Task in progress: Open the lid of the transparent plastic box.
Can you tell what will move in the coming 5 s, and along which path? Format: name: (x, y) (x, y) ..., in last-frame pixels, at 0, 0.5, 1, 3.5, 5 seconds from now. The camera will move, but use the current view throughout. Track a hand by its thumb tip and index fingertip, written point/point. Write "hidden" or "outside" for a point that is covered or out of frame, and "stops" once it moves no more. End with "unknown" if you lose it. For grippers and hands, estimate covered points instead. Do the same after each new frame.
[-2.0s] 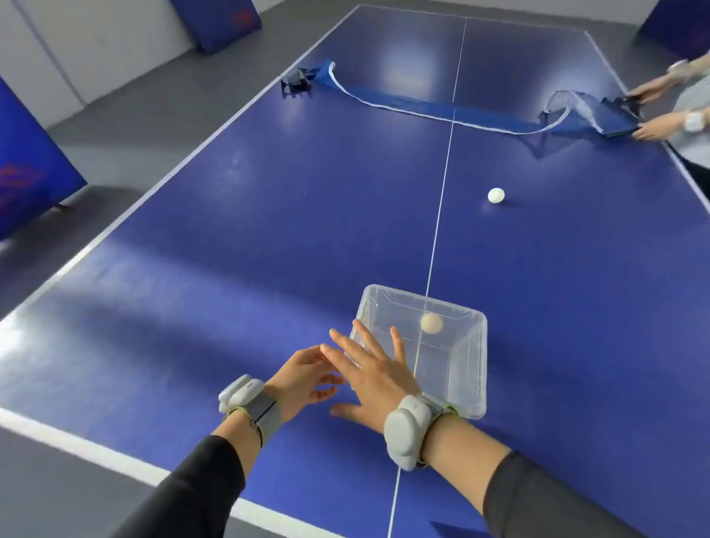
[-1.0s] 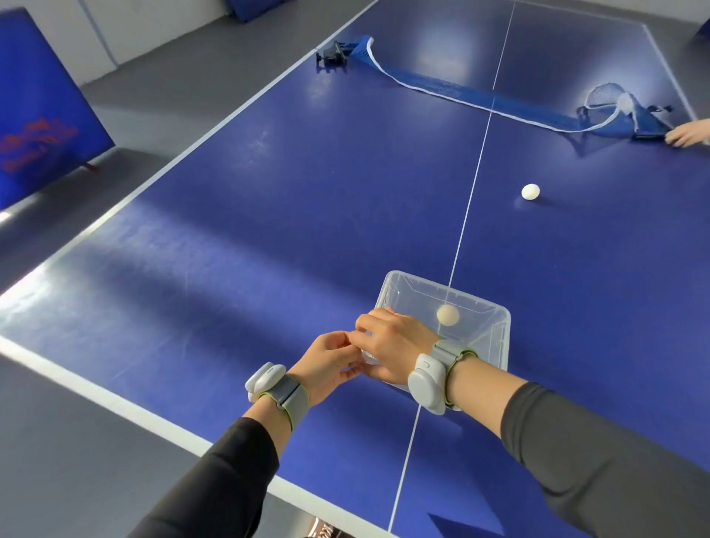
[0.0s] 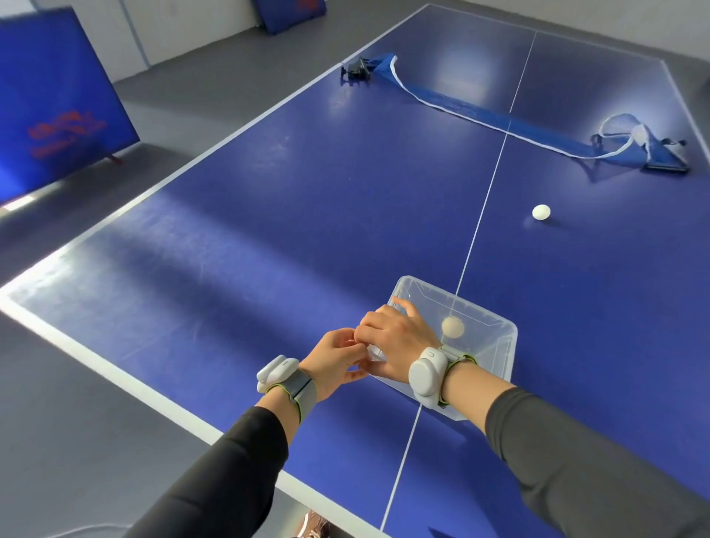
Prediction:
transparent plastic box: (446, 349) (447, 351) (442, 348) hidden (447, 365)
right hand: (357, 361)/(361, 347) (356, 366)/(356, 352) (376, 364)/(365, 349) unknown

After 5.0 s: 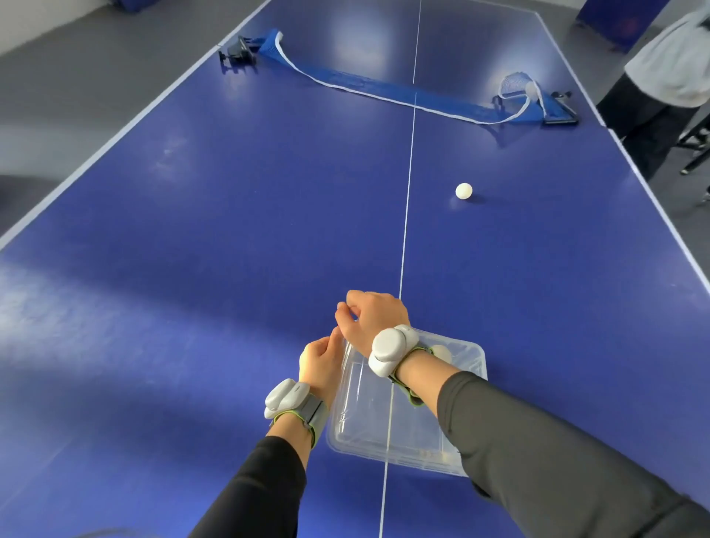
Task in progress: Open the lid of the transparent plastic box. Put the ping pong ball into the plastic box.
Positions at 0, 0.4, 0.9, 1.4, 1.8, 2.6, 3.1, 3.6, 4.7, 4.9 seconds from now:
transparent plastic lid: (406, 397) (420, 387) (552, 357) (665, 399) (654, 415) (559, 430) (514, 417) (528, 421) stops
transparent plastic box: (406, 404) (409, 392) (405, 389) (403, 389) (416, 398) stops
white ping pong ball: (440, 354) (440, 354) (440, 354) (440, 354) (440, 354) (440, 354) (440, 354) (440, 354) (432, 381) (426, 421)
left hand: (342, 329)/(333, 358) (335, 326)/(329, 355) (330, 329)/(331, 361) (329, 324)/(323, 343) (385, 352)/(370, 315) (544, 501)/(555, 464) (507, 510)/(493, 467) (571, 426)/(562, 396) (346, 389)/(327, 353) (343, 393)/(337, 355)
right hand: (340, 301)/(362, 321) (376, 280)/(410, 305) (665, 267)/outside outside outside (617, 477)/(609, 451) (567, 464)/(548, 431) (539, 380)/(534, 338) (435, 385)/(414, 358) (435, 428)/(414, 403)

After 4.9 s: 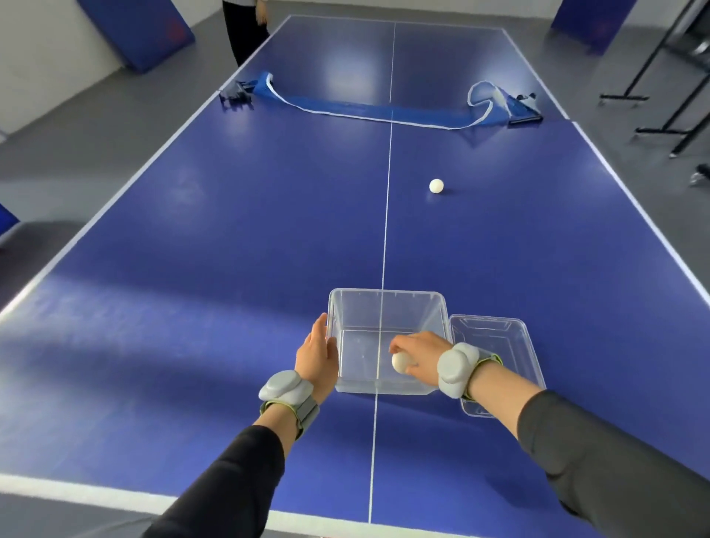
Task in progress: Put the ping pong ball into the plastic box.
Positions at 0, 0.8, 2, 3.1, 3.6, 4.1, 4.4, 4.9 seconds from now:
white ping pong ball: (436, 186) (436, 186) (436, 186) (436, 186) (436, 186) (429, 190) (422, 196) (412, 214)
left hand: (328, 337)/(324, 311) (330, 323)/(314, 299) (359, 244)/(367, 239) (374, 282)/(373, 250) (361, 289)/(371, 250) (365, 290)/(373, 252) (359, 292)/(371, 253) (373, 250)/(373, 227)
right hand: (409, 365)/(393, 350) (433, 329)/(424, 303) (438, 258)/(434, 254) (395, 285)/(378, 271) (429, 207)/(433, 180) (428, 193)/(428, 183) (422, 197)/(419, 192) (410, 214)/(401, 207)

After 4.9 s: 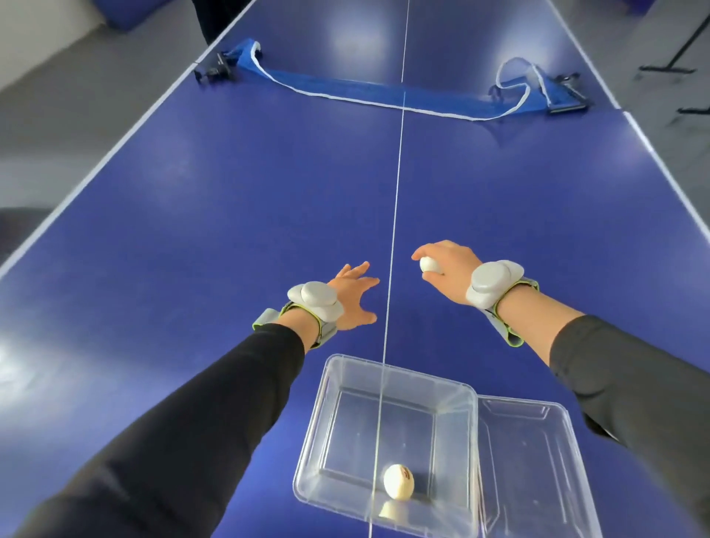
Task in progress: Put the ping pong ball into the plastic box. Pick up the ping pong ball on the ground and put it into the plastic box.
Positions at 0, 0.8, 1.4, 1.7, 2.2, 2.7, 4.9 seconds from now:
white ping pong ball: (429, 265) (407, 437) (400, 445) (402, 442) (387, 436) stops
left hand: (374, 314)/(377, 275) (365, 398)/(367, 342) (347, 417)/(355, 354) (347, 421)/(354, 355) (358, 506)/(377, 439) outside unknown
right hand: (428, 267)/(415, 253) (407, 450)/(390, 412) (404, 454)/(395, 433) (402, 451)/(386, 412) (442, 529)/(427, 475) outside unknown

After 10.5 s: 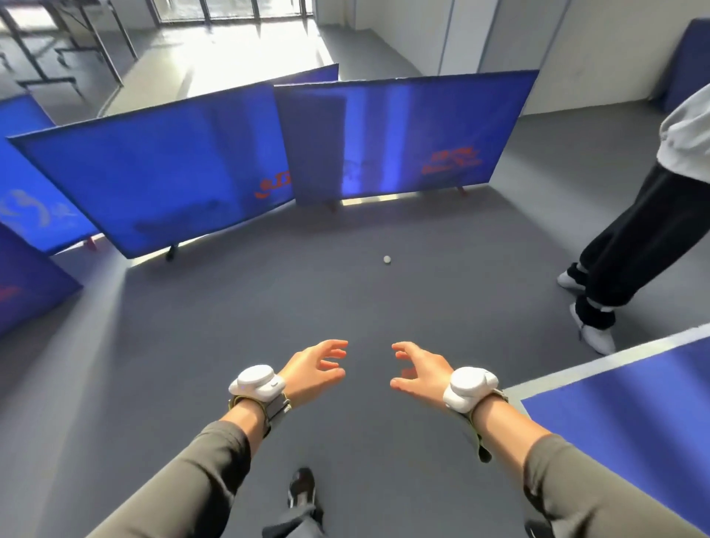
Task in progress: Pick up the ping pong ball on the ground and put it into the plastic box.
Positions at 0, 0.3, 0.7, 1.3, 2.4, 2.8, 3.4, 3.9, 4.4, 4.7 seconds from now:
white ping pong ball: (387, 260) (387, 260) (387, 260) (387, 260) hidden hidden hidden outside hidden hidden
left hand: (341, 368)/(350, 341) (332, 261)/(339, 252) (356, 193)/(362, 191) (374, 235)/(377, 234) unknown
right hand: (391, 380)/(391, 344) (368, 268)/(373, 254) (387, 206)/(391, 202) (390, 249)/(394, 245) unknown

